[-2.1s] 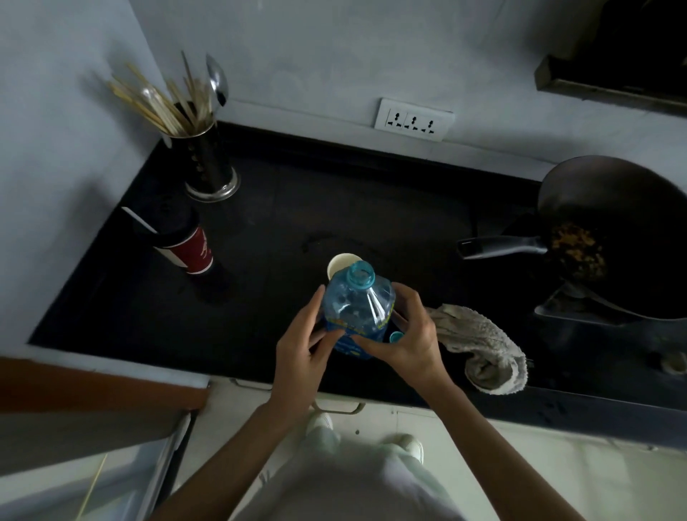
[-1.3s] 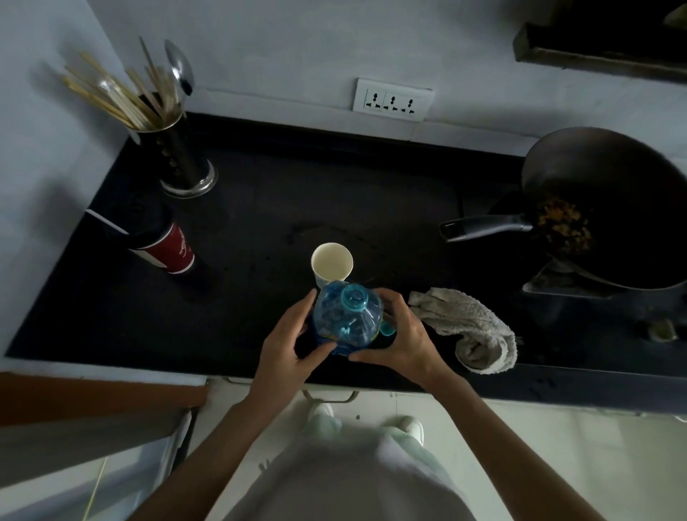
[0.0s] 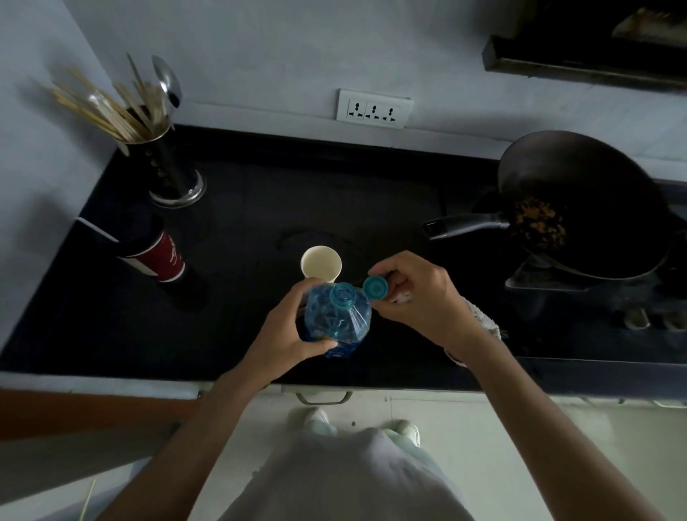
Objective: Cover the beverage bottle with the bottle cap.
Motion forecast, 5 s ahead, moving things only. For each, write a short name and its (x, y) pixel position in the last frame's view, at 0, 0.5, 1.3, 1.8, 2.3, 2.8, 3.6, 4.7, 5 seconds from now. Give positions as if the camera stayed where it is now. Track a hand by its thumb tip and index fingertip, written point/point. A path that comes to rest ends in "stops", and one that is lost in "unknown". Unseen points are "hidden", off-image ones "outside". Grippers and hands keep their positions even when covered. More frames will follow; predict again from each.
teal bottle cap: (375, 288) (356, 293) (345, 297) stops
right hand: (372, 304)/(373, 276) (354, 307)/(344, 277) (352, 302)/(329, 290) (335, 308)/(331, 278) (351, 299)/(318, 276) (340, 310)/(327, 268) (331, 304)/(341, 281) (347, 298)/(339, 277) (336, 304)/(354, 284)

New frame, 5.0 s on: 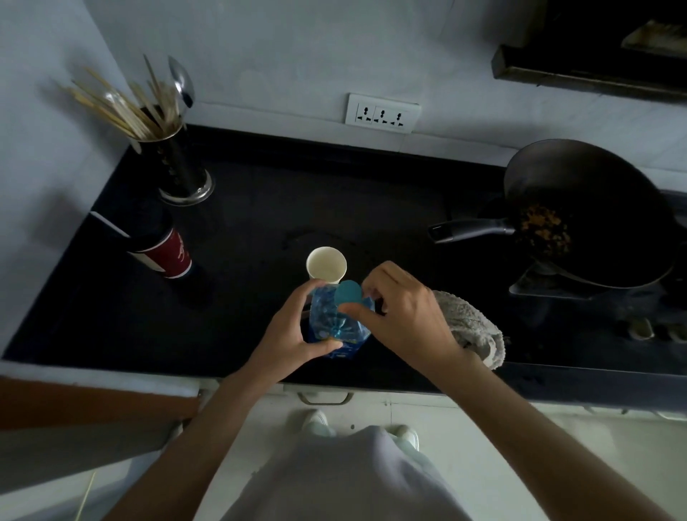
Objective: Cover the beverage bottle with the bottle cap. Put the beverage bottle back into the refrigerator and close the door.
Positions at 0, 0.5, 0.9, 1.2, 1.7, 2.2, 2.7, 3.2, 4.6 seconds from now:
blue beverage bottle: (340, 320) (340, 320) (341, 320) (340, 320) (340, 319) (337, 318) (341, 314) (342, 313) outside
teal bottle cap: (348, 293) (346, 295) (348, 298) (350, 296) (348, 296) (345, 294) (350, 295) (348, 293) outside
left hand: (341, 344)/(326, 282) (340, 343)/(327, 283) (341, 344)/(326, 281) (340, 344)/(326, 282) (340, 343)/(326, 282) (340, 342)/(327, 280) (342, 342)/(329, 284) (341, 336)/(320, 278) outside
right hand: (342, 303)/(360, 284) (344, 299)/(342, 277) (350, 302)/(331, 277) (338, 304)/(342, 280) (348, 301)/(337, 278) (342, 299)/(344, 277) (354, 319)/(369, 266) (352, 346)/(364, 288) outside

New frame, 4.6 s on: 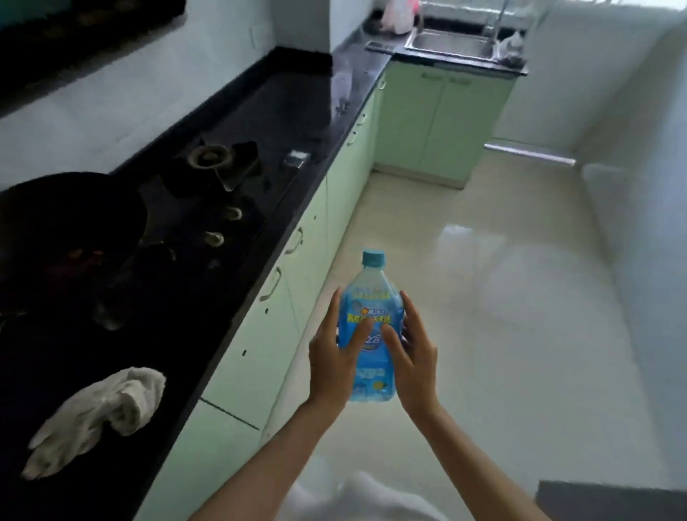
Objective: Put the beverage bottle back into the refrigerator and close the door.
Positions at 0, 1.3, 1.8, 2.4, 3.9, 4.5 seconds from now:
blue beverage bottle: (371, 331) outside hidden hidden hidden hidden
teal bottle cap: (374, 258) outside hidden hidden hidden hidden
left hand: (373, 319)/(347, 285) outside unknown
right hand: (383, 323)/(402, 293) outside unknown

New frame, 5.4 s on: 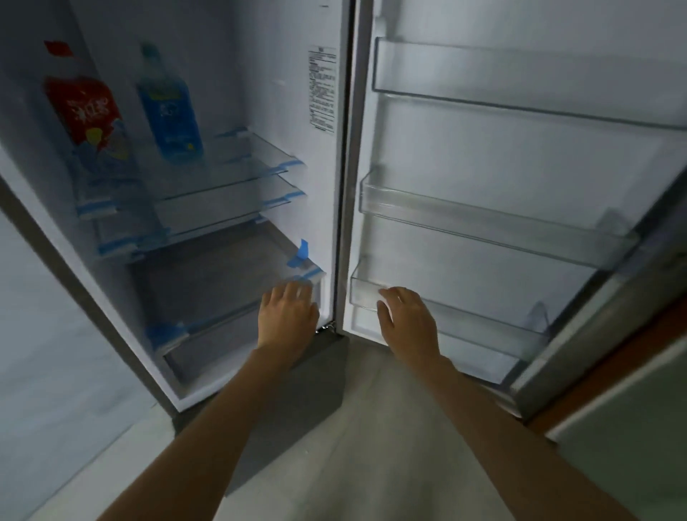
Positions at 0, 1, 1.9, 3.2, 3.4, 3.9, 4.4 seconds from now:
gray refrigerator door: (505, 199) (505, 199) (509, 189) (450, 344) (386, 349) (194, 313) (152, 212)
left hand: (305, 313)/(303, 296) (498, 324)/(499, 303) (547, 393)/(558, 364) outside/(420, 512) outside outside/(204, 500) (122, 502)/(136, 458)
right hand: (382, 304)/(382, 298) (595, 277)/(650, 249) (596, 300)/(650, 269) (480, 475)/(500, 440) (407, 487)/(429, 454) (188, 458)/(200, 403) (83, 382)/(74, 332)

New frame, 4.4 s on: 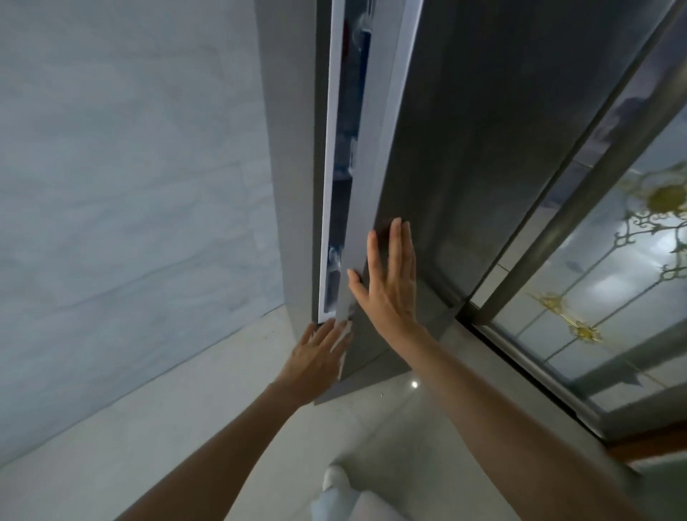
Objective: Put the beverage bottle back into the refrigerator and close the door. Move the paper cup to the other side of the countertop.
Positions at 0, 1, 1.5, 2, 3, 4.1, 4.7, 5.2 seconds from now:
gray refrigerator door: (488, 140) (426, 232) (426, 232) (426, 232) (426, 232) hidden hidden hidden
left hand: (334, 365)/(344, 337) (314, 322)/(315, 294) (308, 412)/(312, 381) (431, 479)/(441, 449) outside outside outside outside
right hand: (349, 266)/(381, 224) (375, 251)/(378, 240) (443, 422)/(445, 413) outside outside outside outside outside

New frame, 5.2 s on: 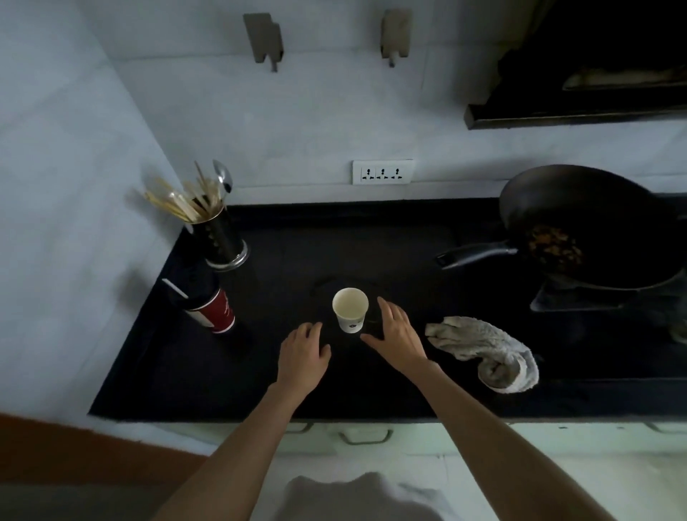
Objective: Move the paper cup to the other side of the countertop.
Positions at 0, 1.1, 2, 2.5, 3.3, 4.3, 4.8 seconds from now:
white paper cup: (350, 309) (352, 303) (538, 370) outside outside hidden outside
left hand: (328, 343)/(319, 320) (329, 339)/(324, 311) (497, 404)/(512, 375) outside outside unknown
right hand: (363, 335)/(382, 296) (341, 317)/(362, 290) (513, 386)/(547, 354) outside outside unknown

